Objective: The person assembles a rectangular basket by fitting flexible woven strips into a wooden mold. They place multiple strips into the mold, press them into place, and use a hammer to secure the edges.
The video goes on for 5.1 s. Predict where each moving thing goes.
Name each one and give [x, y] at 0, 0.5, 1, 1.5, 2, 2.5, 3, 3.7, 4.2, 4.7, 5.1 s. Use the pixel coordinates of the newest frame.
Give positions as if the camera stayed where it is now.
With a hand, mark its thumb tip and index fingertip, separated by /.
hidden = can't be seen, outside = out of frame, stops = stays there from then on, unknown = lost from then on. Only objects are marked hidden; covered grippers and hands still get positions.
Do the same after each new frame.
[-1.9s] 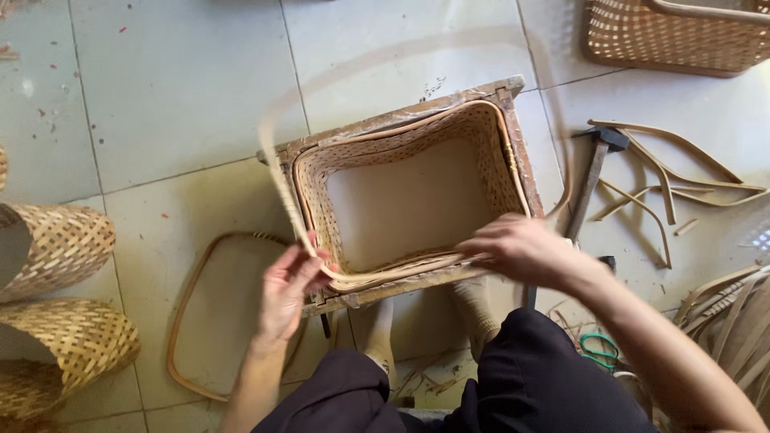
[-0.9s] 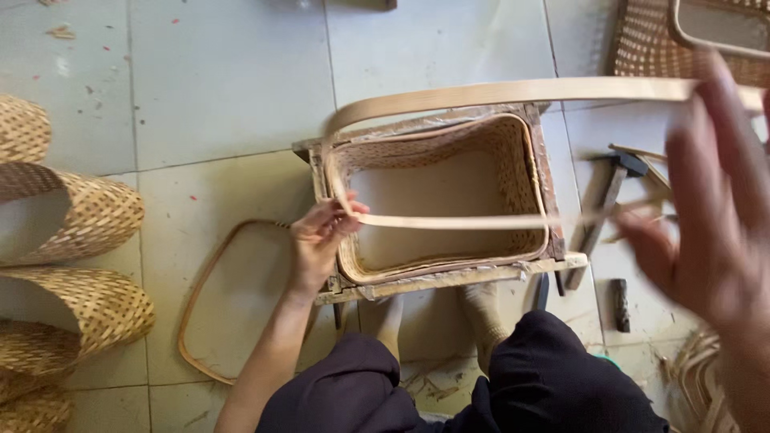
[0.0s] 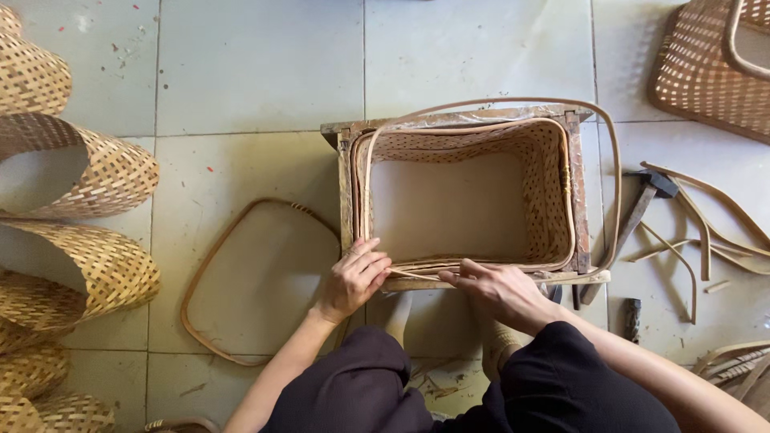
long thin bent bamboo strip: [493, 101] [469, 95] [470, 87] [472, 87] [458, 62] [462, 82] [464, 96] [459, 103] [456, 106] [455, 143] [454, 144]
left hand: [386, 268]/[388, 258] [398, 295]/[378, 263] [398, 289]/[379, 261] [397, 292]/[378, 269] [393, 290]/[377, 267] [396, 290]/[377, 266] [397, 290]/[375, 268] [398, 292]/[375, 271] [398, 295]/[374, 272] [439, 237]/[430, 185] [443, 153]/[463, 124]
right hand: [479, 288]/[442, 267] [455, 269]/[435, 260] [452, 265]/[437, 258] [464, 258]/[448, 252] [568, 126]/[567, 130] [571, 163]/[577, 146] [562, 289]/[544, 248] [554, 291]/[540, 260] [448, 108]/[448, 103] [457, 149]/[458, 145] [505, 158]/[493, 137]

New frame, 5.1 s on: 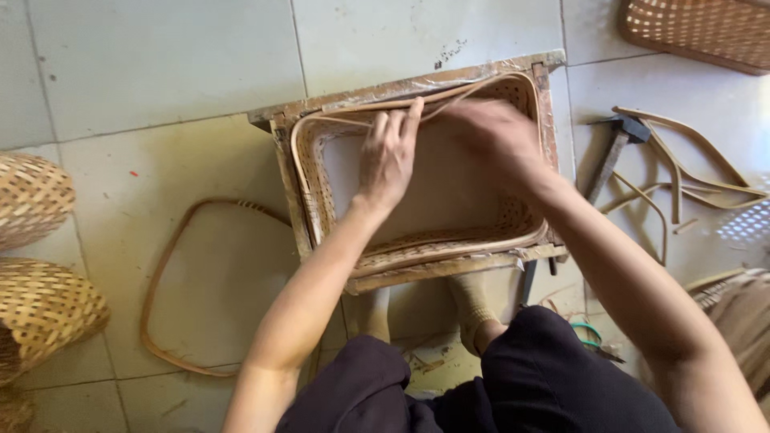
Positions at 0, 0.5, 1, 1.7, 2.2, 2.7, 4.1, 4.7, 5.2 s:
long thin bent bamboo strip: [409, 123] [411, 118] [419, 133] [418, 143] [412, 145] [415, 154] [411, 151] [413, 157] [408, 152]
left hand: [399, 133]/[416, 98] [411, 125]/[418, 109] [423, 139]/[423, 133] [424, 149]/[424, 143] [414, 150]/[417, 145] [410, 154]/[418, 142] [403, 155]/[405, 152] [410, 160]/[413, 160] [397, 150]/[399, 153]
right hand: [468, 140]/[453, 117] [536, 164]/[545, 145] [537, 155]/[539, 144] [530, 145]/[534, 140] [490, 131]/[528, 107] [504, 117]/[533, 88] [348, 233]/[342, 204] [297, 195]/[299, 181] [294, 202]/[303, 184]

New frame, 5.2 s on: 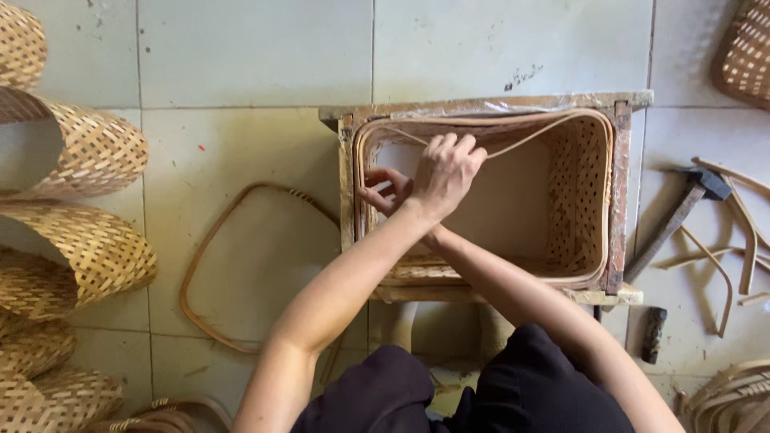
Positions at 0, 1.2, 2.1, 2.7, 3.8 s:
long thin bent bamboo strip: [481, 159] [497, 151] [499, 149] [501, 150] [489, 126]
left hand: [471, 155]/[472, 158] [524, 150]/[504, 83] [524, 144]/[503, 96] [528, 143]/[499, 93] [502, 254]/[502, 247]
right hand: [357, 190]/[368, 175] [461, 288]/[462, 273] [452, 272]/[456, 259] [459, 273]/[465, 264] [587, 264]/[589, 258]

